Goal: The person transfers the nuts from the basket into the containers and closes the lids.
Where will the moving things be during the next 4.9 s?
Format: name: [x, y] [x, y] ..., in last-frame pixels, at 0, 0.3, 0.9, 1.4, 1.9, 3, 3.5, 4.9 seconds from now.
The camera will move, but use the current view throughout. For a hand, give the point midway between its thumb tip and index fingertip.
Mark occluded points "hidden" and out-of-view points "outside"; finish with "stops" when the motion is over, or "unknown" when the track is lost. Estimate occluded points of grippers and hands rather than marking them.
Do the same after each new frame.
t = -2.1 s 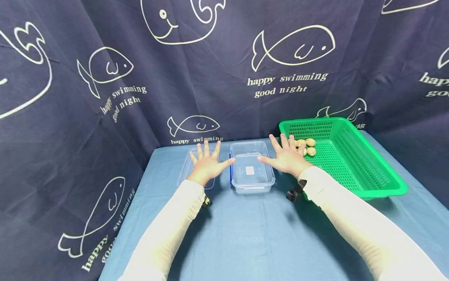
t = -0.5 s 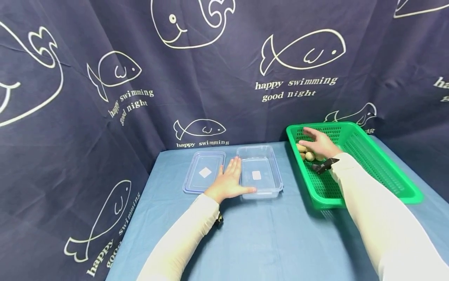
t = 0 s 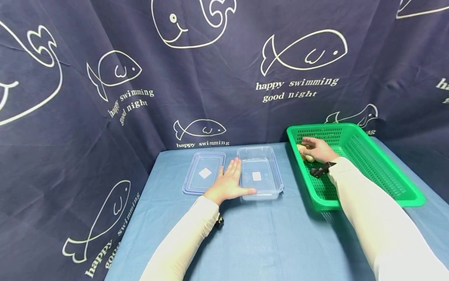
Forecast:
pale round nut: [302, 148] [301, 148] [302, 145] [299, 136] [286, 132] [258, 142] [253, 148] [246, 161]
right hand: [305, 144] [305, 147] [306, 144] [303, 135] [292, 132] [263, 142] [257, 148] [286, 130]

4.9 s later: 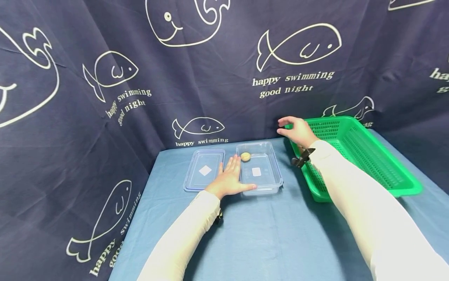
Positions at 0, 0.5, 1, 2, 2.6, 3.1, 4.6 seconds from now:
pale round nut: [318, 151] [318, 151] [318, 151] [317, 151] [318, 149] [313, 138] [270, 137]
right hand: [283, 126] [307, 125] [315, 133] [322, 148] [323, 148] [317, 136] [274, 136]

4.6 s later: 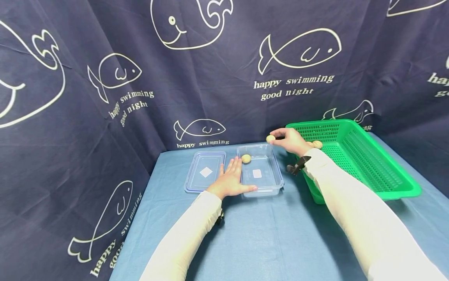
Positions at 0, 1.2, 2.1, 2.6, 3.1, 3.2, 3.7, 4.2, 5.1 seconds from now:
pale round nut: [271, 139] [249, 154] [249, 169] stops
right hand: [275, 138] [253, 153] [251, 156] [265, 138] [298, 129] [303, 131] [313, 140] [315, 149] [314, 148]

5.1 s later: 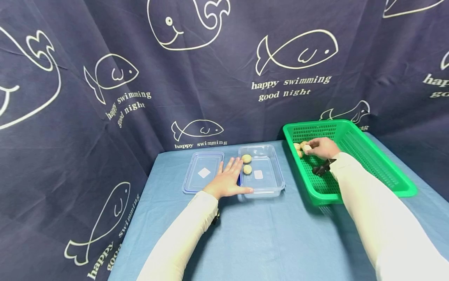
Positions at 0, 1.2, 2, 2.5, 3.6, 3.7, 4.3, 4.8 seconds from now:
whitish round nut: [307, 149] [281, 138] [264, 144] [257, 151] [255, 163] stops
right hand: [311, 149] [284, 137] [268, 144] [261, 151] [277, 135] [283, 133] [309, 131] [316, 137]

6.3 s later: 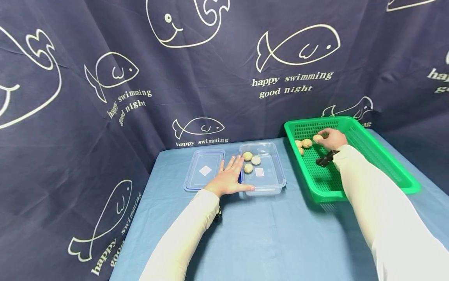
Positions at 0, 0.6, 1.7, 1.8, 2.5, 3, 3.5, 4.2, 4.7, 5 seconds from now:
pale round nut: [318, 138] [307, 133] [277, 133] [274, 133] [260, 141] [255, 153] [267, 163] stops
right hand: [323, 137] [312, 132] [282, 132] [279, 132] [264, 141] [261, 141] [279, 125] [302, 129] [304, 139] [304, 145]

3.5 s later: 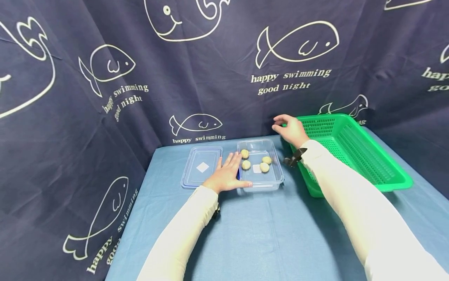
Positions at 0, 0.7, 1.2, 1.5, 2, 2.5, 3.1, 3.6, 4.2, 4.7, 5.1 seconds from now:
tan round nut: [298, 147] [298, 147] [298, 147] [298, 147] [299, 148] [299, 146] [297, 133] [293, 127] [283, 128] [275, 130] [271, 139]
right hand: [278, 123] [300, 126] [302, 136] [301, 143] [303, 149] [302, 147] [302, 133] [298, 127] [288, 127] [281, 130] [280, 130]

